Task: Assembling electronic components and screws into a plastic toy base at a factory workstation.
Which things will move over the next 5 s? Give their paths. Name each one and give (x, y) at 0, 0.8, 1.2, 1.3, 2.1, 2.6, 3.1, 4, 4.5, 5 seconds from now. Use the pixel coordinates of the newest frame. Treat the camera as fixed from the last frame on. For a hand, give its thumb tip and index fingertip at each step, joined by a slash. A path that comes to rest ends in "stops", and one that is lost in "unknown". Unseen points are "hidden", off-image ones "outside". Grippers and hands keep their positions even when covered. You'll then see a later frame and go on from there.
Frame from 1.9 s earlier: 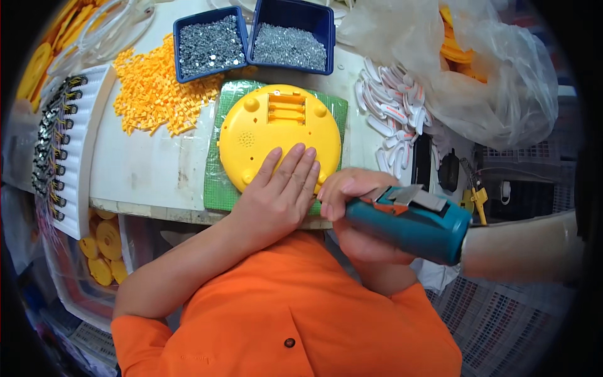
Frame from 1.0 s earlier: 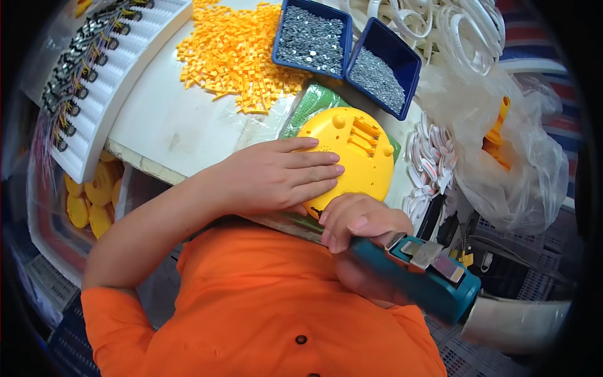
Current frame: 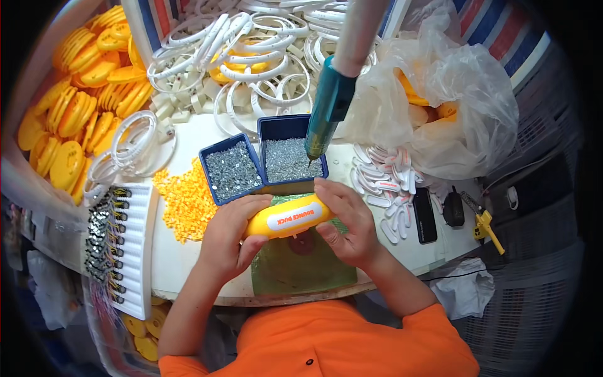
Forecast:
assembled round yellow toy: (287, 216) (301, 265) (255, 285) (194, 249) (172, 354) (165, 351) hidden hidden hidden hidden
round yellow base shell: hidden hidden hidden hidden hidden hidden hidden (125, 92) (199, 196) (293, 248)
left hand: (273, 238)/(266, 203) (285, 306)/(296, 302) (234, 310)/(216, 284) (157, 302)/(134, 281) (184, 364)/(181, 369) (163, 364)/(164, 364) (83, 235)/(84, 227) (125, 106)/(127, 97) (170, 248)/(178, 238) (257, 287)/(266, 274)
right hand: (319, 225)/(320, 187) (354, 247)/(335, 230) (384, 248)/(380, 248) (392, 266)/(387, 263) (404, 237)/(397, 233) (419, 226)/(412, 222) (434, 272)/(426, 268) (415, 264)/(400, 264) (415, 283)/(398, 282) (362, 242)/(364, 237)

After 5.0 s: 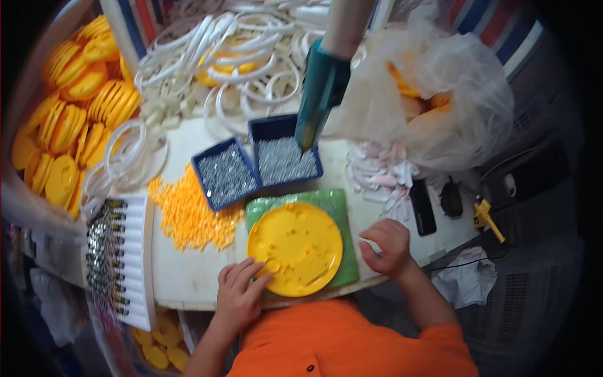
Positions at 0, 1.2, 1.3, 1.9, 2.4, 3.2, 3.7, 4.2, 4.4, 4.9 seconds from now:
bunch of white plastic rings: hidden (337, 52) (334, 53) (335, 80) (340, 89) (333, 85) stops
small white gearbox: hidden hidden hidden hidden hidden hidden hidden (285, 248) (298, 260) (297, 247)
left hand: (261, 291)/(269, 278) (282, 284)/(277, 271) (282, 285)/(277, 272) (282, 286)/(279, 274) (281, 286)/(279, 275) (207, 194)/(200, 173) (167, 125)/(169, 123) (282, 266)/(289, 254) (293, 267)/(295, 249) (292, 272)/(276, 234)
right hand: (365, 239)/(367, 234) (328, 52)/(327, 48) (327, 52)/(327, 48) (341, 76)/(342, 64) (350, 85)/(353, 85) (321, 120)/(320, 106) (377, 241)/(375, 228) (300, 276)/(296, 246) (305, 267)/(303, 251) (309, 251)/(305, 244)

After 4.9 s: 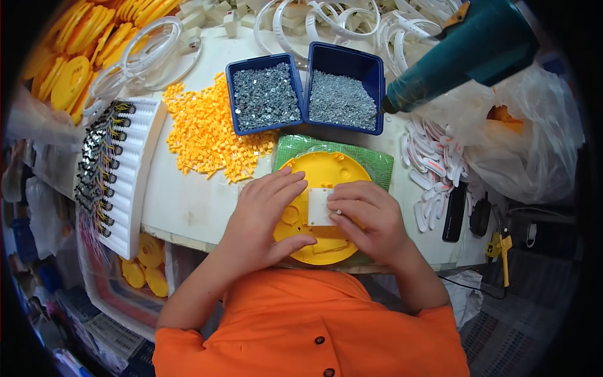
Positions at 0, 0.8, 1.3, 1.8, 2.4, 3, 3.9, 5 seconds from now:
left hand: (307, 233)/(306, 185) (311, 225)/(327, 192) (323, 115)/(321, 101) (319, 115)/(317, 109) (296, 194)/(296, 188) (310, 166)/(310, 156) (322, 109)/(320, 103) (295, 217)/(295, 211)
right hand: (335, 215)/(334, 206) (356, 192)/(353, 183) (351, 108)/(354, 100) (359, 165)/(358, 156) (332, 190)/(333, 185) (364, 117)/(367, 112) (378, 150)/(377, 143) (360, 203)/(362, 194)

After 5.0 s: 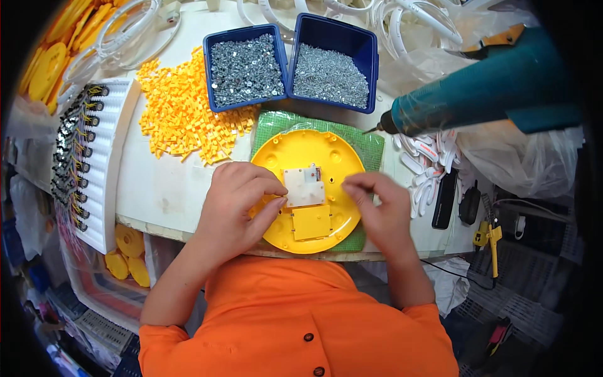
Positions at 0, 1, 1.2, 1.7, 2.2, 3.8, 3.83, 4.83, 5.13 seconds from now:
teal electric screwdriver: (481, 90) (481, 90) (481, 90) (486, 117) (443, 211) (429, 161) (427, 161) (408, 165) (440, 229)
left hand: (278, 202)/(278, 194) (286, 213)/(286, 206) (286, 212)/(285, 205) (316, 216)/(324, 156) (322, 214)/(321, 152) (287, 242)/(293, 208) (288, 242)/(294, 208) (289, 240)/(296, 210) (286, 236)/(290, 201)
right hand: (349, 187)/(351, 177) (347, 199)/(349, 187) (390, 168)/(399, 149) (554, 168)/(471, 55) (464, 230)/(384, 161) (466, 181)/(354, 113) (464, 181)/(352, 115) (453, 179)/(319, 114) (393, 216)/(335, 186)

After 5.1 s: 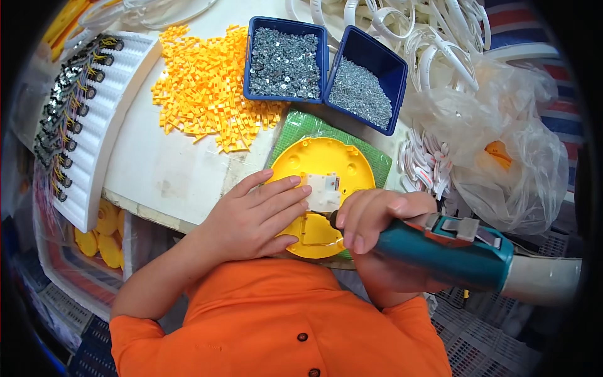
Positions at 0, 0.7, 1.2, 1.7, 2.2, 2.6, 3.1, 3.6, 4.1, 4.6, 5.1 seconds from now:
teal electric screwdriver: (438, 249) (463, 210) (485, 127) (485, 127) (485, 127) (485, 127) (485, 127) (485, 127) (485, 127) (485, 127) (480, 147)
round yellow base shell: (319, 196) (320, 194) (331, 192) (327, 191) (324, 190) (321, 192) (328, 189) (322, 195) (323, 193) (330, 193) (330, 193)
small speaker with wired circuit board: hidden hidden hidden hidden (118, 27) (147, 54) (212, 116) (294, 194) (291, 189) (301, 188) hidden
left hand: (290, 239)/(301, 205) (290, 233)/(303, 201) (110, 164)/(115, 164) (120, 47)/(119, 43) (114, 25)/(110, 33) (67, 68)/(74, 63) (285, 242)/(301, 225) (268, 194)/(294, 160) (284, 105)/(290, 87) (291, 76)/(282, 72) (334, 167)/(331, 163)
right hand: (427, 234)/(390, 203) (503, 253)/(436, 124) (339, 198)/(340, 192) (330, 194)/(332, 189) (335, 198)/(339, 193) (332, 213)/(331, 206) (314, 229)/(309, 221) (301, 202)/(304, 188) (298, 200)/(300, 189) (460, 163)/(472, 140) (483, 156)/(456, 93)

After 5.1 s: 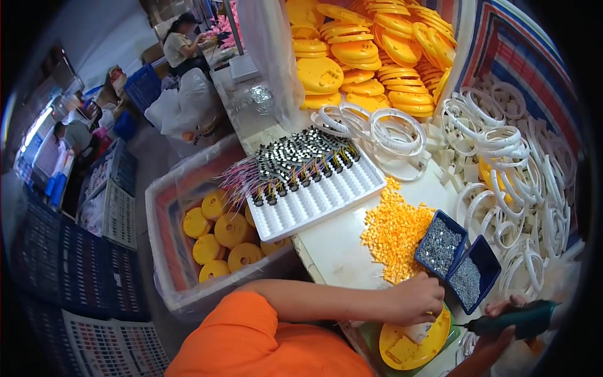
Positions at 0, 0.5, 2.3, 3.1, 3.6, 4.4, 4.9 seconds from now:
teal electric screwdriver: (514, 322) (492, 334) (468, 322) (493, 339) (483, 347) (481, 336) (478, 338)
left hand: (430, 318)/(429, 315) (419, 334)/(421, 331) (375, 341)/(383, 327) (412, 311)/(424, 294) (429, 251)/(430, 246) (398, 321)/(405, 318) (399, 327)/(408, 319)
right hand: (512, 327)/(516, 290) (495, 347)/(491, 308) (485, 348)/(463, 292) (503, 368)/(495, 305) (493, 370)/(479, 318) (493, 358)/(471, 302) (491, 363)/(473, 308)

